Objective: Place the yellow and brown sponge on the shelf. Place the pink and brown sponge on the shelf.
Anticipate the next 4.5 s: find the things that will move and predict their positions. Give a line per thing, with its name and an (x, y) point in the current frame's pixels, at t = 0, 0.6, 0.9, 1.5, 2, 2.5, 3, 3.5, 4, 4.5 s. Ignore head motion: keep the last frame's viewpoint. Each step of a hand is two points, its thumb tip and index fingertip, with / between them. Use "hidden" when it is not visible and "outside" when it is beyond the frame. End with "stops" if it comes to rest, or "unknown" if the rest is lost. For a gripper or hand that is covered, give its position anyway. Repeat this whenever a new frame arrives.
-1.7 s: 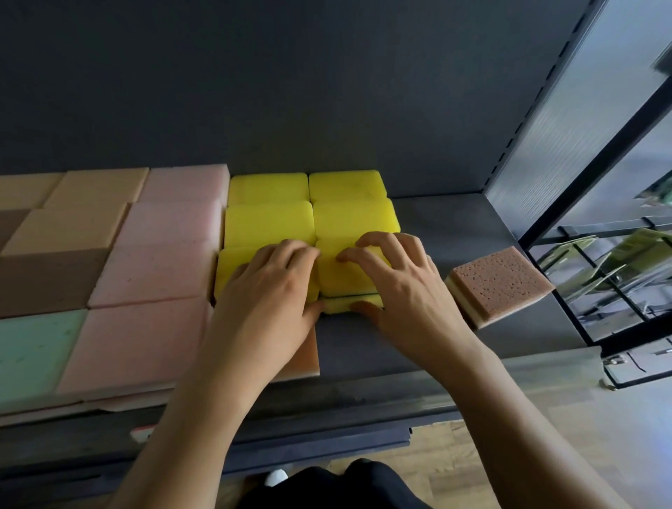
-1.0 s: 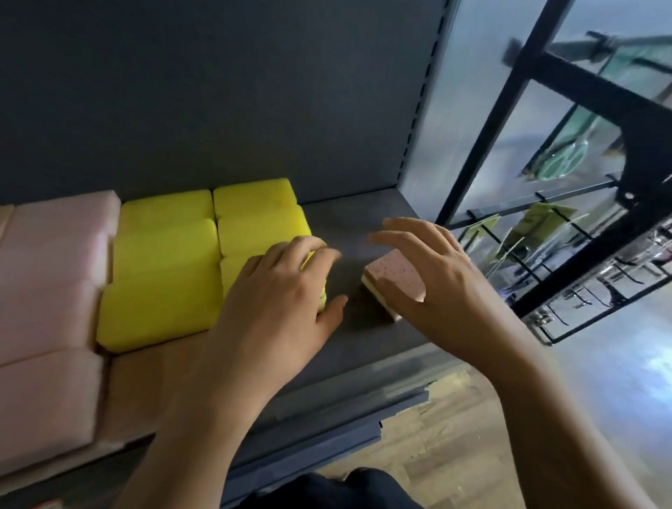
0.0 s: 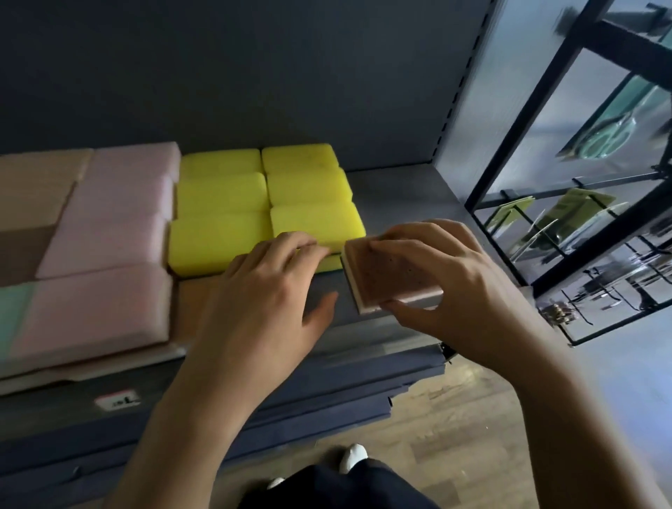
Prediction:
speckled brown sponge: (391, 274) (327, 294) (321, 290) (321, 291) (303, 289) stops
left hand: (329, 292)/(321, 254) (269, 337)/(259, 286) (256, 335)/(259, 296) (256, 335)/(270, 291) (223, 364)/(207, 318) outside unknown
right hand: (388, 300)/(378, 243) (321, 321)/(318, 270) (314, 320)/(309, 280) (306, 328)/(299, 283) (245, 334)/(229, 291) outside unknown

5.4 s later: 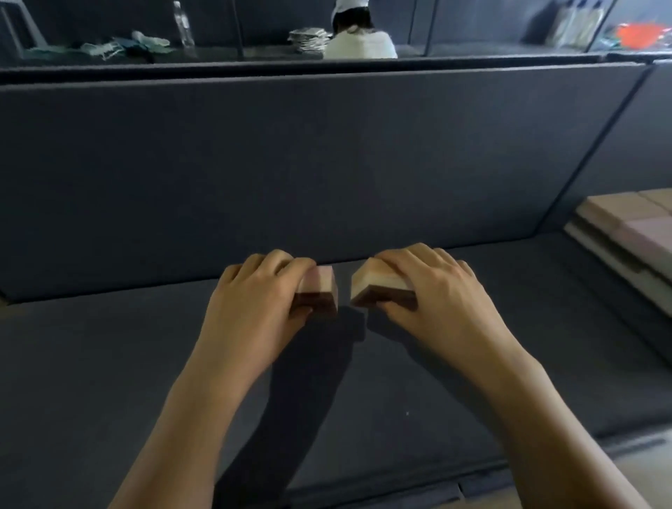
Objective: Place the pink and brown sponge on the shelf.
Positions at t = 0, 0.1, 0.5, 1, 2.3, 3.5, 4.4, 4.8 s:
yellow-orange and brown sponge: (382, 284) (427, 292) outside outside outside outside outside outside
pink and brown sponge: (316, 290) (354, 291) (612, 314) outside outside outside stops
left hand: (301, 313)/(307, 268) (341, 313)/(349, 269) (621, 339)/(648, 285) outside outside outside outside outside
right hand: (382, 305)/(377, 262) (430, 313)/(428, 268) outside outside outside outside outside outside

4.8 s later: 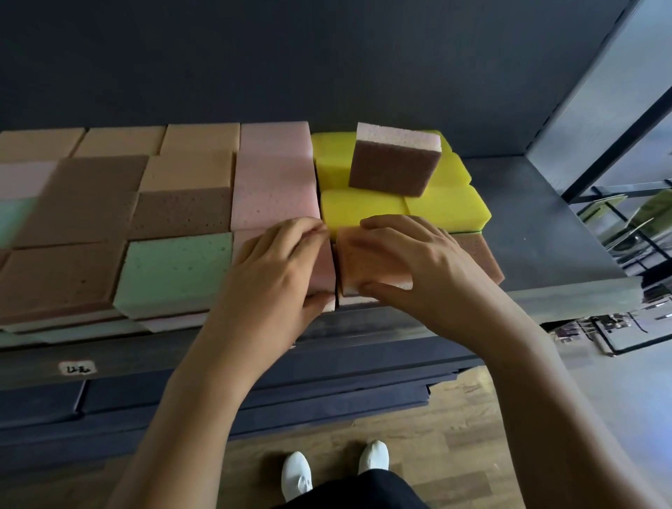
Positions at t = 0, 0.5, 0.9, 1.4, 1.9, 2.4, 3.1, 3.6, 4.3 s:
yellow-orange and brown sponge: (375, 261) (367, 258) (369, 259) (389, 259) stops
pink and brown sponge: (394, 161) (394, 161) (394, 161) (394, 161) (396, 158) (425, 162) (488, 226) (455, 252) (446, 252)
left hand: (323, 300)/(320, 235) (336, 297)/(325, 235) (339, 295)/(326, 239) (388, 243)/(357, 197) (396, 189)/(377, 135) (399, 170)/(401, 116) (443, 251)/(443, 202) (428, 292)/(405, 216) (426, 289)/(409, 221)
right hand: (360, 287)/(354, 233) (355, 279)/(345, 228) (354, 284)/(345, 228) (394, 231)/(388, 194) (410, 174)/(414, 119) (440, 183)/(438, 132) (487, 256)/(480, 194) (455, 282)/(447, 220) (442, 283)/(434, 217)

